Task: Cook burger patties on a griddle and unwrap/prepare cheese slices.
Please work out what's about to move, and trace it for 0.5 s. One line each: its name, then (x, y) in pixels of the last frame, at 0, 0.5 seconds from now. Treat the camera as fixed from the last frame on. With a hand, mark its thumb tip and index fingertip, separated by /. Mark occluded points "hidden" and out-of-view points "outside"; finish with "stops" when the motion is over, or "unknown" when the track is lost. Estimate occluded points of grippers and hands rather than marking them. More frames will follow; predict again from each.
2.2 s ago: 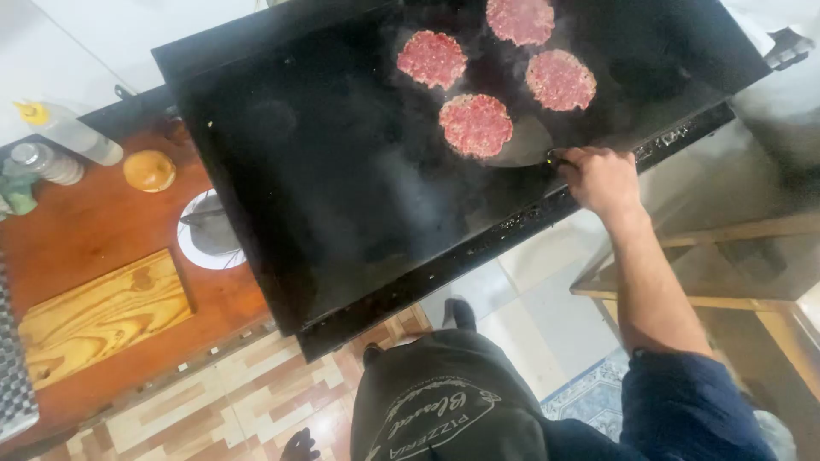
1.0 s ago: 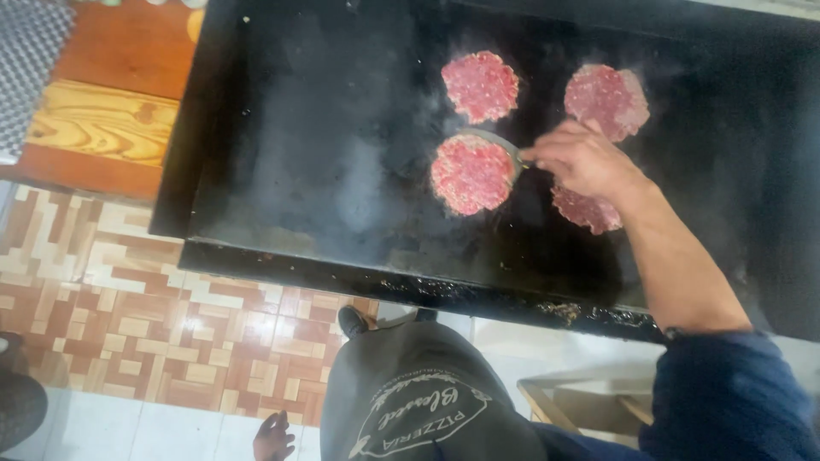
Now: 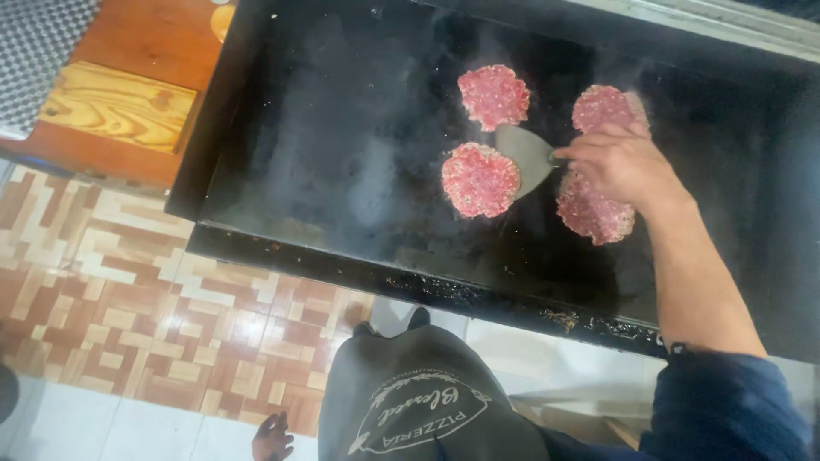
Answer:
metal spatula with black and yellow handle: (536, 158) (490, 155)
left hand: (279, 419)/(279, 404) (242, 390)/(242, 386)
right hand: (579, 168)/(563, 155) (509, 175)/(515, 168)

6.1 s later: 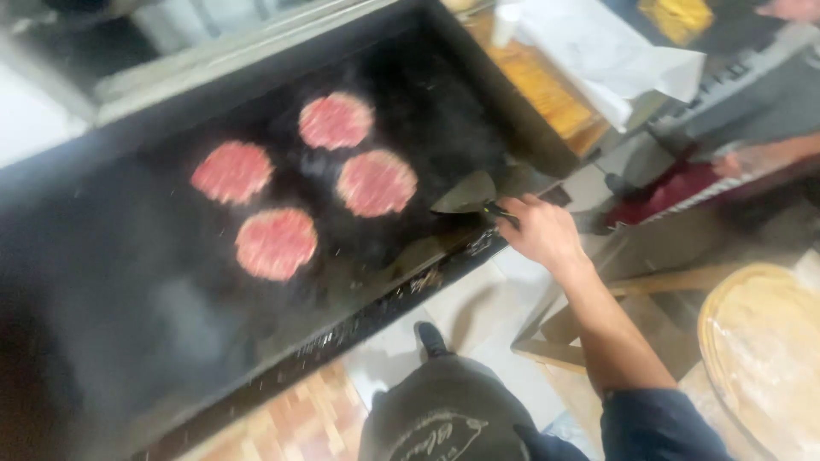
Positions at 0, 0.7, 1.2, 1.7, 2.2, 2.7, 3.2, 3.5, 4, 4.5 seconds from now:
metal spatula with black and yellow handle: (478, 200) (434, 205) (424, 199) (419, 190) (460, 188) (477, 169) (482, 155) (481, 163) (473, 155) (467, 109)
right hand: (504, 218)/(504, 199) (454, 230)/(457, 218) (436, 224)/(446, 226) (428, 214)/(437, 213) (484, 204)/(485, 190) (507, 171)/(498, 161) (515, 152)/(503, 145) (507, 157)/(496, 151) (504, 142)/(488, 136) (492, 88)/(479, 74)

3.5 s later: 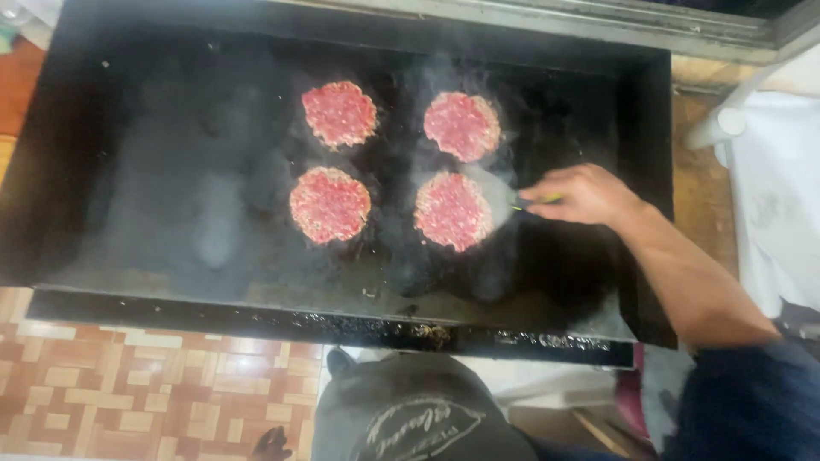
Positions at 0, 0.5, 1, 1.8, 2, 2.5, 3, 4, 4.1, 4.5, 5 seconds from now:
metal spatula with black and yellow handle: (501, 199) (499, 185) (518, 134) (326, 151) (332, 154) (353, 152) (376, 179) (387, 114) (425, 123) (479, 125) (483, 190)
left hand: (281, 421)/(290, 412) (292, 427)/(294, 428) (299, 427)/(300, 427) (239, 394)/(241, 394) (240, 395)/(244, 393) (244, 400)/(246, 397) (241, 396)/(245, 392) (236, 388)/(241, 390) (236, 387)/(241, 389) (235, 391)/(240, 391) (266, 460)/(270, 460)
right hand: (531, 208)/(524, 194) (537, 191)/(525, 175) (556, 127)/(553, 103) (294, 113)/(320, 85) (282, 120)/(313, 91) (298, 117)/(323, 92) (318, 133)/(339, 110) (414, 73)/(445, 64) (469, 98)/(496, 97) (489, 102)/(517, 106) (499, 167)/(520, 180)

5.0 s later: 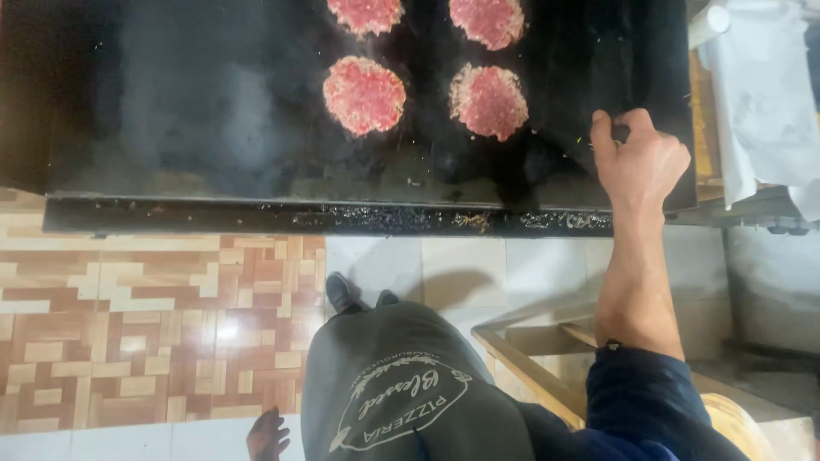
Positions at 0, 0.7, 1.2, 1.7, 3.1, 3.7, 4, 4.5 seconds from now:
metal spatula with black and yellow handle: (577, 140) (536, 166) (512, 146) (495, 202) (382, 233) outside outside outside
left hand: (273, 405)/(274, 407) (258, 409)/(256, 409) (258, 406)/(259, 406) (261, 406)/(261, 406) (206, 416)/(206, 414) (167, 414)/(175, 414) (154, 386)/(167, 388) (109, 374)/(126, 379)
right hand: (604, 117)/(618, 133) (558, 135)/(580, 147) (529, 108)/(555, 119) (528, 185)/(544, 194) (404, 296)/(393, 280) (228, 19)/outside outside outside

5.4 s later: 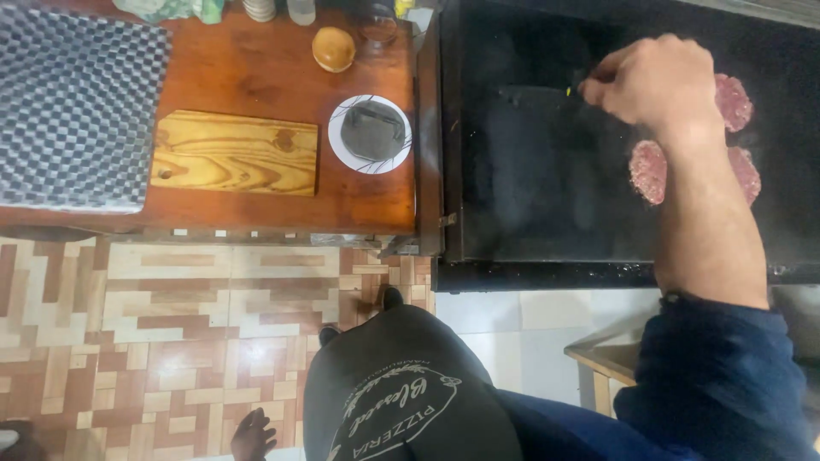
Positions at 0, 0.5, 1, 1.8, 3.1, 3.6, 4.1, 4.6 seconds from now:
metal spatula with black and yellow handle: (553, 93) hidden hidden (532, 234) (564, 265) (630, 333) (559, 280) (578, 326)
left hand: (260, 408)/(259, 408) (265, 436)/(265, 439) (253, 426)/(254, 426) (238, 412)/(236, 414) (256, 411)/(251, 411) (253, 406)/(248, 406) (247, 417)/(241, 416) (254, 420)/(249, 419)

